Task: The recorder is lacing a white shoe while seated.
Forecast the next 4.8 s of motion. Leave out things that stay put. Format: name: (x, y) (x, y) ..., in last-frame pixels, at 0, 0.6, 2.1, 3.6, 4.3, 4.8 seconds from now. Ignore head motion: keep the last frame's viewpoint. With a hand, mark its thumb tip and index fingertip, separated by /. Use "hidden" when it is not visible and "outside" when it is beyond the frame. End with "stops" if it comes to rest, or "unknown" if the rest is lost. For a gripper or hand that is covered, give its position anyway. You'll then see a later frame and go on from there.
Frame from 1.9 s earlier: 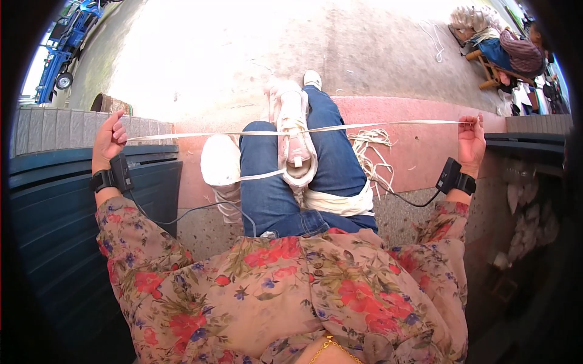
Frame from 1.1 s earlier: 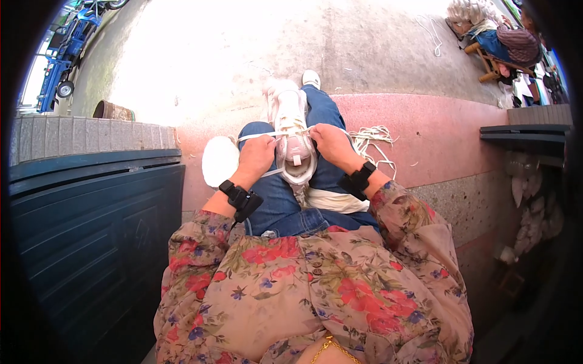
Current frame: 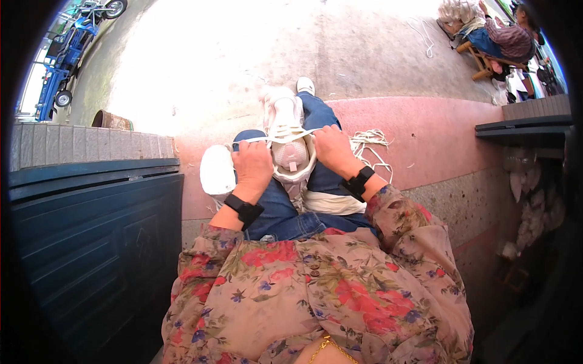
flat white shoelace: (289, 136) (309, 135) (285, 141) (300, 108) (288, 139) (290, 140)
left hand: (272, 153)/(267, 149) (309, 126)/(309, 118) (267, 141)/(269, 134) (284, 124)/(291, 130) (264, 156)/(267, 159) (269, 152)/(268, 155)
right hand: (315, 142)/(318, 141) (313, 143)/(317, 141) (292, 152)/(287, 156) (371, 44)/(355, 50) (381, 99)/(377, 106) (316, 144)/(316, 146)

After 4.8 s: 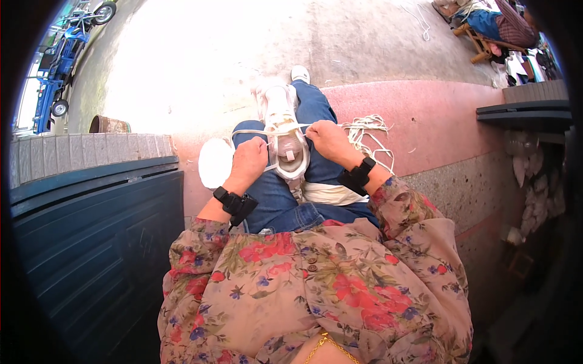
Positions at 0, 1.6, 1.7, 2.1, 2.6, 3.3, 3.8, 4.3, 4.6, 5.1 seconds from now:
white and pink shoe upper: (287, 141) (283, 132) (283, 133) (286, 136) (287, 136) (287, 136) (287, 136) (287, 136) (287, 136) (281, 114)
flat white shoelace: (284, 129) (280, 122) (280, 122) (282, 122) (294, 118) stops
white and pink shoe upper: (215, 163) (215, 163) (215, 163) (215, 163) (212, 164) (210, 164) (210, 157) (229, 149) (257, 138) (231, 152)
left hand: (264, 143)/(263, 146) (265, 148)/(267, 140) (266, 150)/(268, 143) (277, 142)/(278, 139) (229, 103)/(228, 105) (191, 171)/(189, 174) (179, 172)/(182, 174) (217, 180)/(219, 178) (228, 172)/(223, 155) (247, 179)/(240, 165)
right hand: (311, 132)/(311, 134) (309, 135)/(305, 128) (308, 137)/(303, 130) (303, 137)/(299, 132) (307, 90)/(309, 81) (355, 128)/(354, 121) (200, 197)/(208, 181) (231, 169)/(227, 148) (254, 119)/(244, 108) (268, 143)/(273, 139)

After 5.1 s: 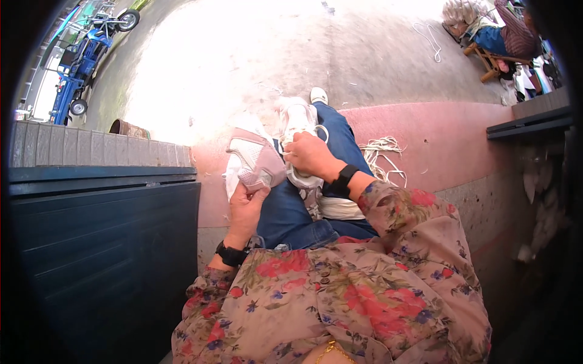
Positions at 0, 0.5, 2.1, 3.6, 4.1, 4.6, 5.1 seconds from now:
white and pink shoe upper: (301, 132) (306, 134) (318, 128) hidden hidden hidden hidden
white and pink shoe upper: (255, 162) (258, 163) (300, 156) (305, 147) (303, 154) (303, 148) (304, 153)
left hand: (267, 189)/(261, 176) (269, 196)/(262, 183) (293, 201)/(299, 195) (305, 176)/(293, 171) (306, 175)/(300, 167) (300, 181)/(296, 171) (300, 181)/(298, 176)
right hand: (288, 158)/(293, 155) (278, 159)/(279, 154) (327, 159)/(329, 153) (332, 154)/(334, 147) (288, 136)/(287, 131) (290, 110)/(291, 111) (283, 123)/(281, 124)

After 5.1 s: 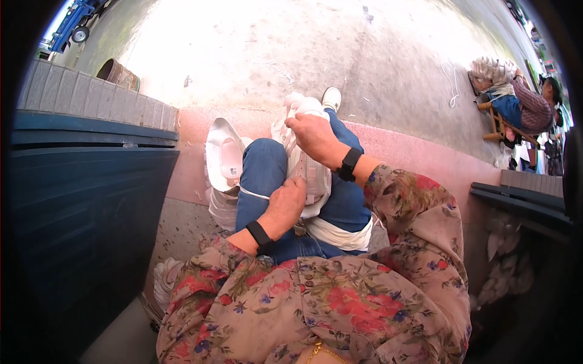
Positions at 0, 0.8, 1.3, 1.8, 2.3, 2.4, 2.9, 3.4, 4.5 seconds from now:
flat white shoelace: hidden hidden hidden hidden (357, 229) (360, 225) (328, 186) (314, 183) (312, 144)
left hand: (295, 193)/(295, 187) (289, 182)/(289, 177) (291, 177)/(290, 170) (329, 220)/(326, 218) (347, 232)/(342, 229) (348, 226)/(343, 224) (290, 188)/(291, 193) (304, 188)/(305, 180) (308, 146)/(305, 142)
right hand: (298, 128)/(295, 128) (319, 179)/(329, 161) (318, 174)/(329, 168) (362, 229)/(359, 224) (362, 233)/(361, 228) (361, 230)/(360, 223) (372, 180)/(371, 183) (324, 182)/(324, 189) (317, 145)/(314, 151)

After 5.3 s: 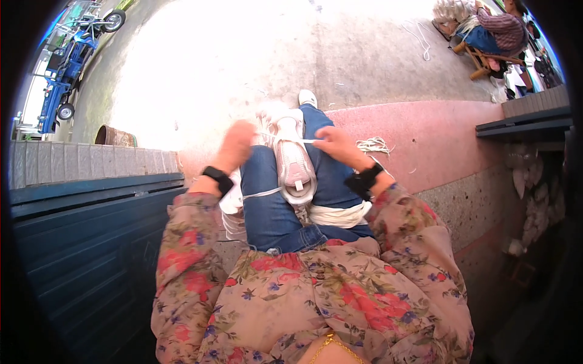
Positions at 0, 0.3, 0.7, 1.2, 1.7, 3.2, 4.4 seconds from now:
left hand: (246, 138)/(248, 135) (83, 191)/(84, 189) (87, 180)/(86, 175) (259, 156)/(263, 154) (273, 144)/(272, 149) (282, 149)/(274, 150) (274, 153)/(276, 149)
right hand: (317, 143)/(319, 140) (436, 148)/(433, 139) (482, 138)/(479, 131) (328, 141)/(325, 143) (505, 130)/(502, 121) (305, 146)/(306, 146) (306, 150)/(302, 147)

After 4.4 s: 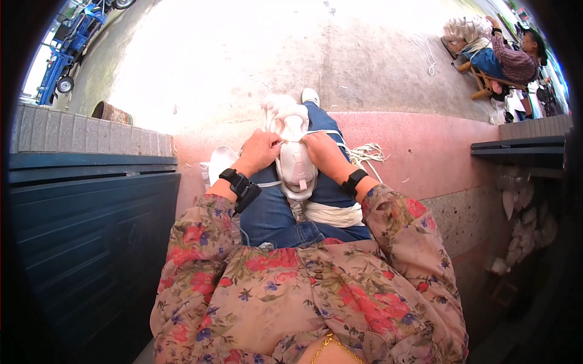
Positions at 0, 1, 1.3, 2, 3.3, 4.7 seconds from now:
white and pink shoe upper: (296, 159) (295, 168) (287, 159) (300, 174) (298, 169) (297, 161)
flat white shoelace: (291, 140) (285, 140) (280, 131) (316, 137) (294, 143) (401, 84)
left hand: (277, 146)/(279, 142) (280, 146)/(279, 146) (274, 141)/(275, 142) (312, 157)/(311, 155) (293, 153)/(294, 154) (305, 131)/(308, 128)
right hand: (310, 146)/(305, 144) (291, 146)/(293, 146) (293, 143)/(293, 143) (324, 143)/(321, 147) (297, 143)/(294, 142) unknown

